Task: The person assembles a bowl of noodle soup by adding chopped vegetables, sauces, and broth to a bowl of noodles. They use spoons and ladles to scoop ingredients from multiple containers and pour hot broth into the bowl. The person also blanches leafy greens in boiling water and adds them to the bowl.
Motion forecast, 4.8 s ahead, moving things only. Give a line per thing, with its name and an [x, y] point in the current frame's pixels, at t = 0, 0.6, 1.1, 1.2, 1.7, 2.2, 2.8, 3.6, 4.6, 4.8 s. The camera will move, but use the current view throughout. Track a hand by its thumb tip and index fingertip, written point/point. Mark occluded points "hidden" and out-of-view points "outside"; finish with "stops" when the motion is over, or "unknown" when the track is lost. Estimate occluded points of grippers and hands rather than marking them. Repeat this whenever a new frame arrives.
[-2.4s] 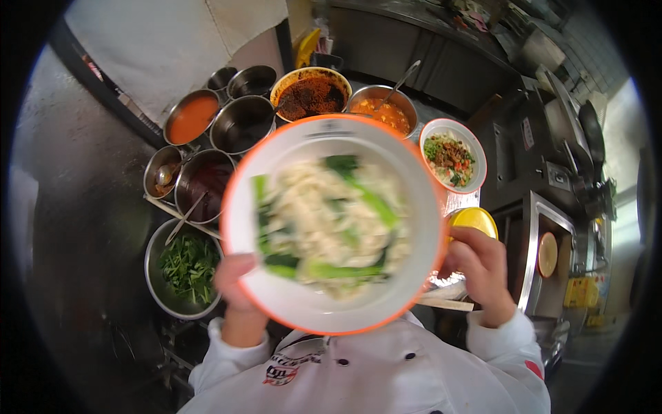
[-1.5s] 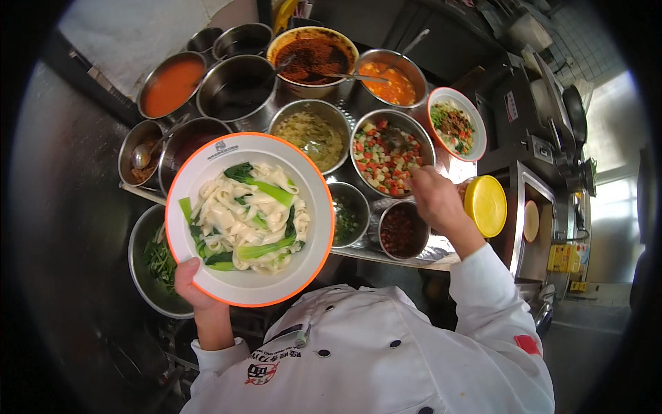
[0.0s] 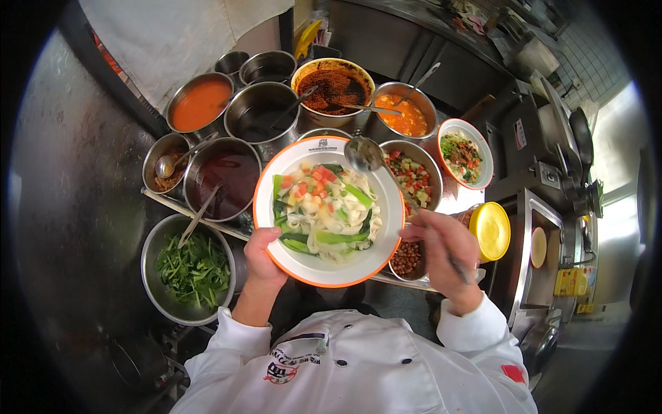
orange-rimmed bowl of noodles: [329, 211] [287, 215] [277, 239] [265, 249] [252, 257] [260, 252] [248, 292] [266, 292] [256, 291] [265, 291]
metal serving spoon: [403, 197] [429, 212] [384, 184] [355, 176] [358, 172] [358, 220] [377, 255] [404, 246] [437, 227] [455, 277]
left hand: [273, 228]/[289, 193] [227, 243]/[243, 208] [219, 272]/[232, 233] [208, 283]/[222, 246] [201, 295]/[212, 260] [213, 293]/[218, 256] [214, 341]/[211, 306] [231, 337]/[223, 294] [215, 347]/[215, 308] [219, 344]/[220, 306]
right hand: [433, 229]/[423, 216] [447, 213]/[435, 212] [396, 212]/[392, 201] [364, 194]/[363, 188] [364, 167]/[356, 172] [397, 226]/[381, 217] [388, 269]/[390, 266] [448, 250]/[427, 249] [452, 242]/[448, 232] [465, 289]/[463, 283]

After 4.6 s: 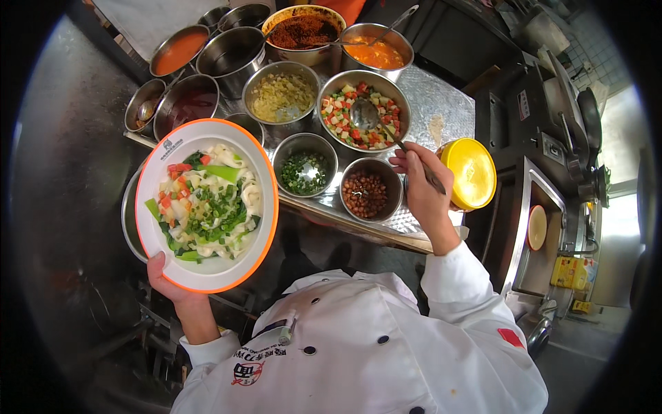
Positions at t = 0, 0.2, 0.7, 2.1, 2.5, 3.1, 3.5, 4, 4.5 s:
orange-rimmed bowl of noodles: [207, 205] [216, 207] [226, 209] [199, 222] [195, 220] [196, 228] [194, 233] [118, 218] [119, 143]
metal serving spoon: [398, 145] [414, 198] [408, 217] [278, 107] stops
pinch of chopped cilantro: hidden hidden hidden hidden hidden [188, 181] [197, 199] [113, 186] [123, 117]
left hand: [157, 255]/[168, 221] [162, 254]/[174, 220] [168, 254]/[179, 218] [162, 259]/[173, 226] [159, 259]/[171, 224] [164, 272]/[173, 228] [161, 282]/[166, 236] [92, 277]/[96, 235] [92, 185]/[102, 159]
right hand: [412, 158]/[408, 146] [428, 216]/[424, 206] [422, 226]/[412, 222] [263, 157]/[261, 139] [276, 150]/[275, 148] [197, 191]/[192, 180] [192, 144]/[193, 148] [239, 82]/[245, 81] [209, 21]/[214, 32]

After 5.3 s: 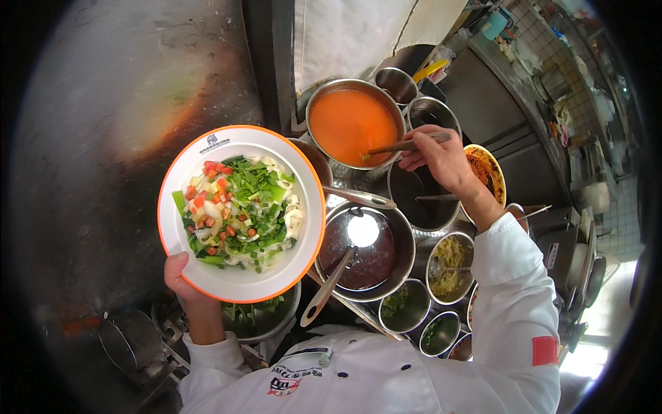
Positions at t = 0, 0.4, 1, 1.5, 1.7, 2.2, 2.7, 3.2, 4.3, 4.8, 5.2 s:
orange-rimmed bowl of noodles: [241, 213] [241, 213] [246, 217] [246, 214] [246, 214] [247, 213] [250, 212] [250, 214] [223, 244] [344, 300] [388, 276]
long metal meat-sauce ladle: [398, 147] [395, 142] [391, 138] [292, 197] [296, 214] [357, 142] [401, 156] [400, 156] [404, 156] hidden hidden
metal chili-oil ladle: [492, 230] [492, 230] [492, 230] [492, 230] [492, 230] [492, 230] [492, 230] [492, 230] [492, 230] [492, 230] [503, 220]
pinch of chopped cilantro: [253, 182] [252, 177] [262, 183] [275, 187] [273, 185] [270, 177] [271, 178] [274, 179] [236, 195] [367, 247] [409, 232]
left hand: [179, 256]/[195, 214] [179, 255]/[197, 217] [182, 257]/[201, 214] [190, 249]/[208, 205] [192, 248]/[208, 205] [191, 250]/[206, 206] [188, 251]/[202, 210] [192, 249]/[208, 207] [156, 313]/[171, 259] [293, 386]/[295, 319] [334, 350]/[332, 286]
right hand: [416, 133]/[405, 139] [443, 132]/[425, 135] [456, 131]/[439, 130] [387, 215]/[358, 195] [368, 258]/[341, 237] [474, 150]/[445, 140] [435, 169]/[424, 159] [488, 171]/[463, 161] [517, 182]/[515, 190] [506, 253]/[501, 227] [503, 217]/[498, 208]

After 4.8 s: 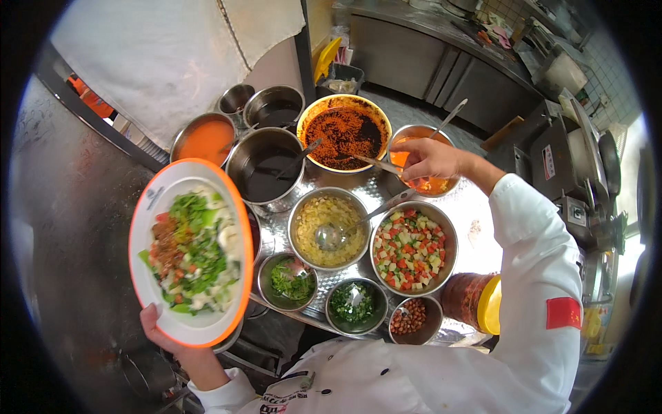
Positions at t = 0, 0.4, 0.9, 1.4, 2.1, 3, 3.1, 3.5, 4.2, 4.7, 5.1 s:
orange-rimmed bowl of noodles: [191, 253] [223, 230] [224, 222] [236, 205] [252, 195] [250, 188] [252, 187] [253, 189] [259, 185] [268, 181] [258, 178]
metal chili-oil ladle: [376, 164] [369, 139] [364, 148] [365, 142] [368, 151] [369, 140] [371, 137] [367, 153] [377, 135] [313, 189] [302, 230]
pinch of chopped cilantro: [192, 210] [226, 190] [227, 184] [242, 169] [263, 162] [263, 156] [266, 156] [263, 157] [273, 154] [262, 151] [249, 141]
left hand: [150, 306]/[161, 267] [170, 280]/[179, 242] [172, 268]/[182, 233] [185, 247]/[193, 213] [204, 236]/[209, 202] [204, 229]/[206, 195] [205, 228]/[207, 193] [208, 227]/[210, 195] [214, 222]/[217, 192] [223, 220]/[228, 184] [204, 228]/[209, 183]
right hand: [408, 172]/[395, 150] [363, 136]/[363, 132] [389, 151]/[379, 145] [404, 128]/[392, 133] [395, 146]/[385, 144] [420, 122]/[408, 127] [415, 122]/[405, 127] [407, 139]/[396, 142] [427, 119]/[415, 123] [427, 174]/[406, 156] [421, 248]/[411, 240]

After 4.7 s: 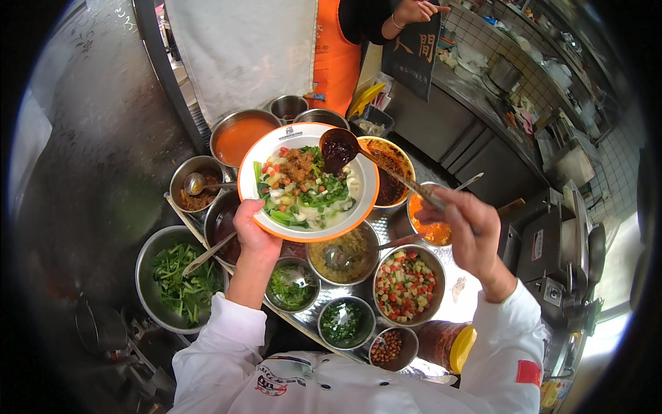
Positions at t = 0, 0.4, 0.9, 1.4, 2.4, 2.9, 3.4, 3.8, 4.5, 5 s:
orange-rimmed bowl of noodles: [308, 182] [309, 174] [302, 177] [225, 177] [215, 168] [210, 165] [215, 162] [220, 160] [213, 165] [224, 158]
metal chili-oil ladle: [398, 178] [382, 182] [375, 185] [397, 193] [409, 187] stops
dark-handled metal ladle: [336, 177] [336, 177] [336, 177] [336, 177] [327, 185] [334, 174] [312, 139] [319, 152] [344, 182] [327, 134]
pinch of chopped cilantro: [312, 155] [314, 141] [317, 145] [238, 138] [229, 138] [225, 138] [229, 134] [232, 131] [227, 136] [237, 132]
left hand: [258, 199]/[269, 172] [247, 197]/[260, 162] [246, 199]/[255, 167] [164, 202]/[184, 174] unknown
right hand: [448, 206]/[437, 190] [429, 263]/[430, 248] [422, 253]/[418, 232] [427, 201]/[420, 199] [345, 171]/[338, 178] [377, 158]/[364, 165] [354, 116]/[338, 126] [367, 175]/[349, 166] [383, 168]/[371, 174] [379, 107]/[363, 120]

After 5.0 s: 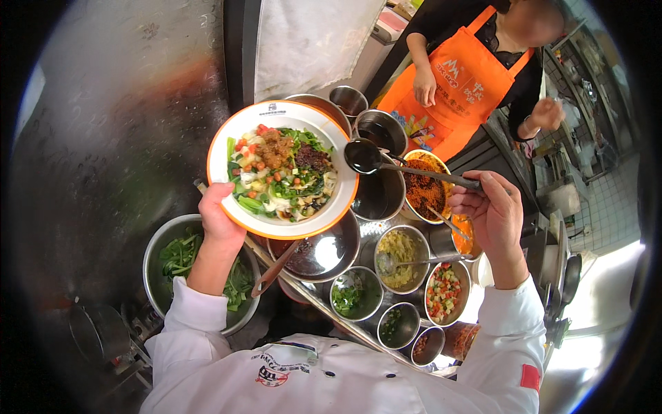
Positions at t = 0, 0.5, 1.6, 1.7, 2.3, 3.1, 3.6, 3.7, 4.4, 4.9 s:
orange-rimmed bowl of noodles: [282, 169] [263, 166] [333, 277] [348, 308] outside outside outside outside outside outside
dark-handled metal ladle: [419, 173] [426, 186] hidden hidden hidden hidden hidden hidden hidden hidden
small white bowl: [484, 269] [484, 269] [469, 237] [465, 234] [496, 297] [243, 382] [262, 409] outside outside [463, 269]
pinch of chopped cilantro: [303, 139] hidden [357, 223] [369, 255] outside outside outside outside outside outside
left hand: [226, 182]/[244, 156] [198, 181]/[220, 156] [310, 355]/[292, 301] [334, 389]/[315, 338] unknown
right hand: [487, 174]/[465, 177] [456, 223]/[451, 213] [489, 258]/[482, 260] [482, 254]/[475, 256] [536, 291]/[530, 275] [245, 393]/[241, 390] [268, 412]/[264, 408] outside outside [510, 249]/[506, 255]

